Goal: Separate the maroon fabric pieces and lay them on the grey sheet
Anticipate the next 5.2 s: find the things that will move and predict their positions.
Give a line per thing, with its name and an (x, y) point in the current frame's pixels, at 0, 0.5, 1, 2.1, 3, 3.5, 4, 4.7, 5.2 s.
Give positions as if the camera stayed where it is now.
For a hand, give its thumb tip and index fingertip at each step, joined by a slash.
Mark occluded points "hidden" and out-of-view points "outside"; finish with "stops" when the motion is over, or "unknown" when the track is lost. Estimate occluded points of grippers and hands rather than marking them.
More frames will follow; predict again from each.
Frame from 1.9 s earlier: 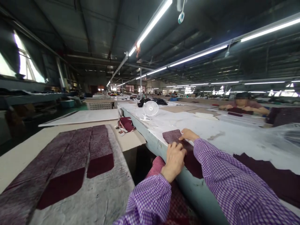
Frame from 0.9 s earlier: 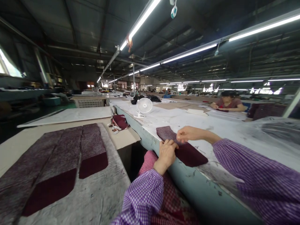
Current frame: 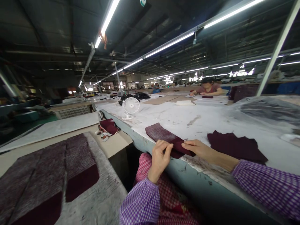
maroon fabric piece: (181, 148) (179, 145) (181, 144) (214, 178) (222, 181) stops
left hand: (171, 145)/(173, 150) (175, 149)/(177, 154) (178, 150)/(181, 150) (196, 159)/(196, 151) (215, 160)/(220, 159) (214, 158)/(220, 158) (213, 157)/(220, 160) stops
right hand: (181, 145)/(187, 152) (184, 137)/(187, 146) (189, 134)/(192, 141) (219, 165)/(205, 150) (232, 158)/(224, 160) (229, 159)/(226, 161) (234, 157)/(227, 159) (228, 159)/(227, 161) (230, 159)/(219, 160)

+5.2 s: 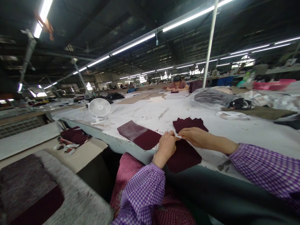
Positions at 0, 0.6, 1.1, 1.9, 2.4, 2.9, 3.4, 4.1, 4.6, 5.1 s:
maroon fabric piece: (183, 156) (180, 156) (180, 156) (179, 157) (178, 159) (181, 157) (190, 132) (190, 128) stops
maroon fabric piece: (148, 139) (148, 139) (148, 139) (148, 139) (148, 139) (148, 139) (148, 138) (144, 139) (136, 137) (127, 127)
left hand: (175, 140)/(182, 140) (165, 140)/(169, 139) (167, 141)/(170, 144) (161, 142)/(162, 142) (157, 143)/(160, 145) (155, 150)/(155, 145) (144, 137)/(146, 138) (140, 135)/(144, 140) (132, 134)/(132, 134) (128, 130)/(129, 132)
right hand: (186, 137)/(180, 140) (188, 140)/(181, 144) (188, 140)/(179, 144) (182, 141)/(167, 143) (177, 141)/(162, 145) (178, 143)/(175, 140) (185, 120)/(182, 117) (151, 134)/(151, 136) (152, 139)/(148, 136) (151, 130)/(150, 134)

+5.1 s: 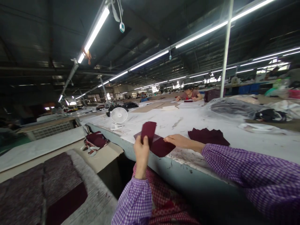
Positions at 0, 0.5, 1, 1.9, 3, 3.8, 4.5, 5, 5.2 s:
maroon fabric piece: (148, 133) (193, 155) (201, 165) (209, 165) (201, 170) (204, 169) (202, 169) stops
left hand: (145, 137)/(146, 139) (188, 162)/(191, 163) (190, 147)/(189, 146) (194, 151)/(200, 152) (192, 154)/(199, 151) (195, 152)/(200, 154) (184, 153)/(188, 154) (182, 153)/(184, 156) (180, 153)/(182, 155)
right hand: (166, 138)/(165, 142) (193, 150)/(184, 138) (201, 155)/(190, 148) (205, 145)/(199, 145) (206, 151)/(202, 151) (208, 149)/(204, 153) (205, 154)/(198, 158) (203, 154)/(185, 155) (201, 154)/(185, 155)

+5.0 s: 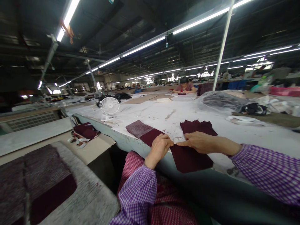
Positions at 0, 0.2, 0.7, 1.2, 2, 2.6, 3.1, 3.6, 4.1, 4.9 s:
maroon fabric piece: (191, 158) (191, 158) (191, 158) (200, 132) (198, 127) stops
maroon fabric piece: (151, 137) (151, 137) (151, 137) (151, 137) (155, 135) (119, 130) (182, 144) (190, 157) stops
left hand: (174, 143)/(175, 146) (172, 143)/(173, 146) (167, 142)/(168, 141) (159, 144)/(160, 143) (149, 135)/(151, 135) (120, 129)/(120, 130) (175, 149)/(176, 153) (182, 140)/(186, 139) (184, 141)/(186, 142) (181, 140)/(188, 142)
right hand: (193, 144)/(177, 145) (191, 144)/(176, 145) (183, 144)/(171, 143) (196, 123)/(194, 123) (167, 134)/(165, 136) (151, 134)/(151, 133) (178, 138)/(172, 131) (191, 142)/(186, 137) (194, 138)/(192, 141) (194, 140)/(192, 143)

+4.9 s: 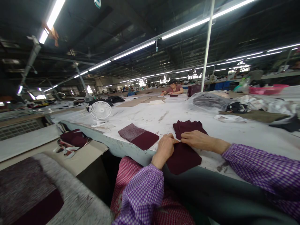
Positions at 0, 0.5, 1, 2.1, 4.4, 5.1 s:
maroon fabric piece: (183, 158) (183, 157) (180, 158) (181, 158) (189, 128) (189, 128)
maroon fabric piece: (146, 140) (146, 140) (146, 140) (146, 140) (145, 139) (103, 140)
left hand: (174, 141)/(181, 143) (172, 142)/(178, 144) (165, 144)/(167, 146) (159, 145)/(163, 146) (144, 134)/(143, 137) (104, 135)/(100, 141)

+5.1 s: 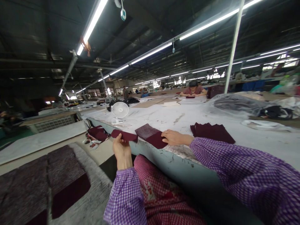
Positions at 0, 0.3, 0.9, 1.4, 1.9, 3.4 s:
maroon fabric piece: (125, 136) (146, 143) (201, 161) (203, 160) stops
right hand: (163, 140)/(162, 139) (169, 130)/(167, 133) (197, 147)/(188, 138) (212, 142)/(206, 144) (211, 144)/(207, 147) (206, 147)/(196, 149)

